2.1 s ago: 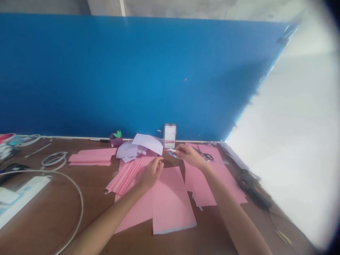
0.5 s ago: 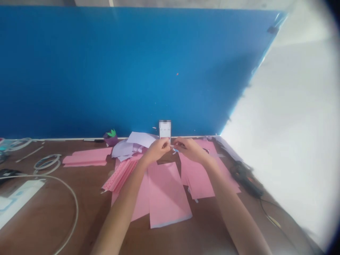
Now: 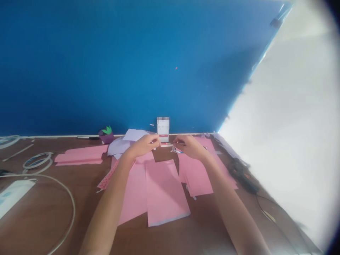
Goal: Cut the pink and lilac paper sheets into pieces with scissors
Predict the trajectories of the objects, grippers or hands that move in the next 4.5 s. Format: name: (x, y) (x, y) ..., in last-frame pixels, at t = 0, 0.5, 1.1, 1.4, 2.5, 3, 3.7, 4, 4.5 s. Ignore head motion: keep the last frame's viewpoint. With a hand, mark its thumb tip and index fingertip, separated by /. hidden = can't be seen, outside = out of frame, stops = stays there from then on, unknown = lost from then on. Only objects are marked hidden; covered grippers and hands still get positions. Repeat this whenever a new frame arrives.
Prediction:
thin roll of white tape: (177, 149) (175, 150) (178, 157) (179, 157) hidden hidden hidden hidden hidden
left hand: (160, 142)/(160, 147) (166, 146)/(164, 151) (155, 159)/(155, 161) (150, 161)/(152, 161) unknown
right hand: (176, 144)/(176, 146) (173, 146)/(173, 148) (172, 153)/(174, 153) (173, 154)/(177, 156) (175, 155)/(176, 156) (173, 158)/(174, 156) stops

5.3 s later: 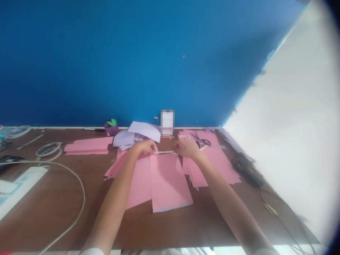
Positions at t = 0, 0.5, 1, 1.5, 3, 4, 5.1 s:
pink paper sheet with taped edge: (169, 182) (169, 182) (169, 182) (169, 182) (165, 164) stops
right hand: (178, 149)/(178, 149) (187, 152)/(183, 151) (168, 148)/(165, 149) (170, 146)/(171, 148) (175, 135)/(174, 137) stops

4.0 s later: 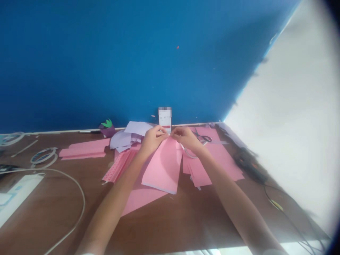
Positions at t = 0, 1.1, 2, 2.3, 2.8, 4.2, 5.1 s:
pink paper sheet with taped edge: (164, 166) (164, 166) (164, 166) (162, 166) (160, 161) (156, 162) (155, 165)
left hand: (168, 135)/(166, 134) (169, 136)/(167, 136) (168, 134)/(168, 133) (168, 134)/(168, 133) (163, 132)/(164, 132) (164, 138)/(169, 139) (159, 139)/(165, 136)
right hand: (173, 135)/(172, 137) (173, 135)/(173, 138) (172, 135)/(171, 135) (173, 137)/(173, 138) (173, 138)/(174, 140) (170, 143)/(170, 143) (170, 143)/(170, 146)

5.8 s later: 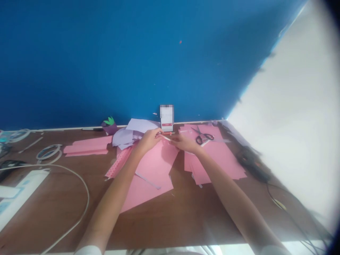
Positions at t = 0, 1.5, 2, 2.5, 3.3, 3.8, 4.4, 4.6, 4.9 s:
left hand: (160, 137)/(165, 134) (163, 135)/(163, 139) (163, 134)/(165, 135) (160, 133)/(161, 130) (160, 131)/(163, 130) stops

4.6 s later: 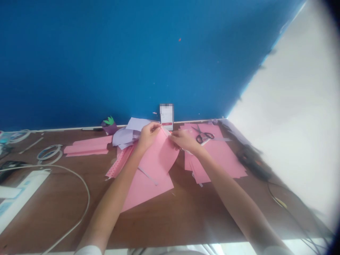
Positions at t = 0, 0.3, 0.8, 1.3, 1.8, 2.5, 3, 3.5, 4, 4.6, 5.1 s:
pink paper sheet with taped edge: (159, 156) (158, 156) (158, 155) (155, 153) (151, 151) (146, 146) (148, 142) (150, 140) stops
thin roll of white tape: (189, 149) hidden hidden hidden hidden (182, 139) (182, 138) (182, 136) stops
left hand: (160, 129)/(162, 126) (159, 129)/(163, 128) (159, 128)/(163, 126) (157, 126)/(161, 124) (155, 125)/(160, 123) (146, 123)/(149, 119) (146, 121)/(148, 116) (143, 118)/(143, 113) stops
right hand: (171, 137)/(173, 143) (170, 137)/(172, 142) (170, 139)/(172, 145) (176, 145)/(174, 143) (178, 141)/(174, 134) (181, 132)/(178, 129) (180, 129)/(179, 130) (178, 128)/(177, 130) (179, 127)/(177, 128) (180, 128)/(174, 127) (178, 130)/(174, 128)

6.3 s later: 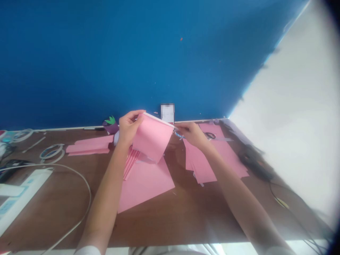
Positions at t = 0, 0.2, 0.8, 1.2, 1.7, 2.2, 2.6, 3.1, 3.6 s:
pink paper sheet with taped edge: (152, 137) (152, 137) (153, 136) (153, 132) (153, 134) (155, 144) (158, 149) (153, 136) (146, 134)
left hand: (144, 117)/(144, 111) (143, 117)/(144, 111) (144, 116)/(144, 111) (143, 115)/(143, 109) (144, 114)/(143, 107) (147, 114)/(146, 106) (154, 116)/(154, 109) (145, 115)/(144, 110) (142, 116)/(140, 110)
right hand: (182, 128)/(173, 126) (182, 129)/(173, 126) (181, 129)/(173, 127) (180, 129)/(172, 125) (180, 129)/(171, 126) (176, 132)/(168, 129) (172, 133)/(167, 130) (179, 133)/(174, 133) (175, 128)/(175, 132)

